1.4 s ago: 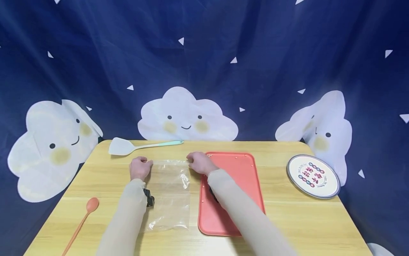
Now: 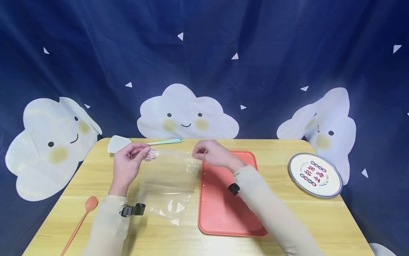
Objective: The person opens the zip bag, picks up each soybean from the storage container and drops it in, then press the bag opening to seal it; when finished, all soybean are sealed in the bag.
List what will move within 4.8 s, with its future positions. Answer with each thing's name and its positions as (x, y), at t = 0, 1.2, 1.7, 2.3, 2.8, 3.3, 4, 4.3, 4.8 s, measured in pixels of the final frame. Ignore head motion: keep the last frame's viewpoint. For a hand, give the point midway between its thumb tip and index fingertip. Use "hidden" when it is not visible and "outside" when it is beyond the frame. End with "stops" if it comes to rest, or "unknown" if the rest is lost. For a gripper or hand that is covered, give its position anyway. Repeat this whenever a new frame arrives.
clear plastic zip bag: (169, 186) (185, 201) (188, 193) (190, 196) stops
left hand: (146, 148) (161, 164) (179, 161) (189, 171) (190, 173) (190, 173) (187, 175) (186, 176) (182, 173)
right hand: (192, 157) (199, 171) (201, 173) (198, 174) (198, 175) (197, 174) (195, 172) stops

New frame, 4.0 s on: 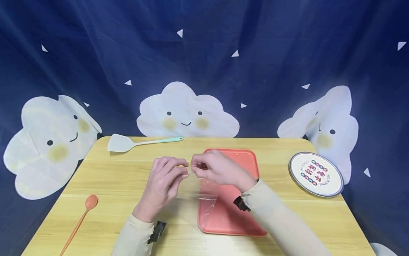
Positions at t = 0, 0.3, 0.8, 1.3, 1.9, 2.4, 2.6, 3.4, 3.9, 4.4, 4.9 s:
clear plastic zip bag: (189, 197) (189, 197) (190, 198) (192, 201) (186, 201) (188, 197) (184, 197) (179, 201) stops
left hand: (186, 175) (185, 175) (181, 172) (173, 173) (168, 173) (167, 173) (167, 172) (170, 173) (169, 174) stops
right hand: (195, 172) (195, 167) (194, 169) (195, 171) (199, 172) (203, 169) (200, 171) (187, 182) (183, 179) (185, 181) (177, 183)

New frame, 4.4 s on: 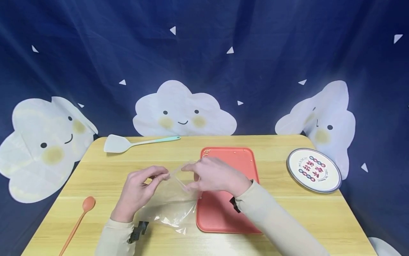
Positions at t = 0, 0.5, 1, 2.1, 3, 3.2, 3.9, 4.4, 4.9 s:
left hand: (165, 176) (164, 177) (161, 178) (157, 176) (157, 177) (155, 176) (150, 177) stops
right hand: (181, 182) (173, 183) (177, 182) (183, 179) (184, 179) (183, 174) (210, 164) (207, 170) (202, 172)

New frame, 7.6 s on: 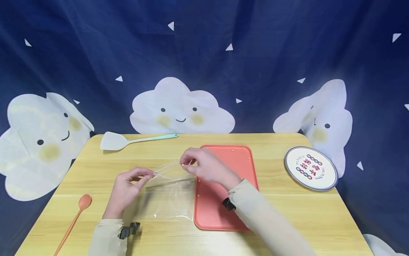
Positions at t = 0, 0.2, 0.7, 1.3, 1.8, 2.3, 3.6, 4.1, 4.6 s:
small yellow soybean: (199, 181) (199, 181) (199, 181) (199, 181) (199, 181) (199, 181) (201, 180) (211, 171) (209, 164)
right hand: (181, 167) (176, 169) (173, 169) (198, 158) (202, 178) (198, 182) (202, 182) (210, 173) (207, 166)

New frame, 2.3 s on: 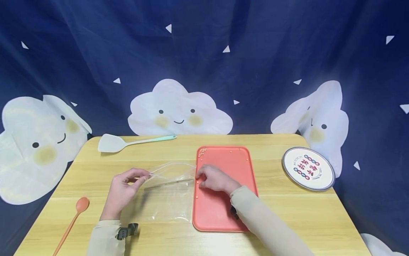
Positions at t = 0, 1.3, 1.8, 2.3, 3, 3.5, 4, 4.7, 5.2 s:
small yellow soybean: (197, 182) (199, 181) (209, 172) (207, 165) (176, 164) hidden hidden hidden hidden
right hand: (196, 183) (200, 183) (208, 174) (206, 168) (175, 167) (176, 168) (198, 169) (196, 196) (195, 199)

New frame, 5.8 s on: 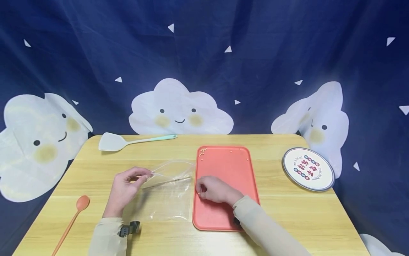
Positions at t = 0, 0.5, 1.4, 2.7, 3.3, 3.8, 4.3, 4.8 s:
small yellow soybean: (198, 193) (209, 179) (190, 163) hidden hidden hidden hidden hidden
right hand: (198, 196) (208, 182) (188, 165) (191, 160) (236, 153) (244, 159) stops

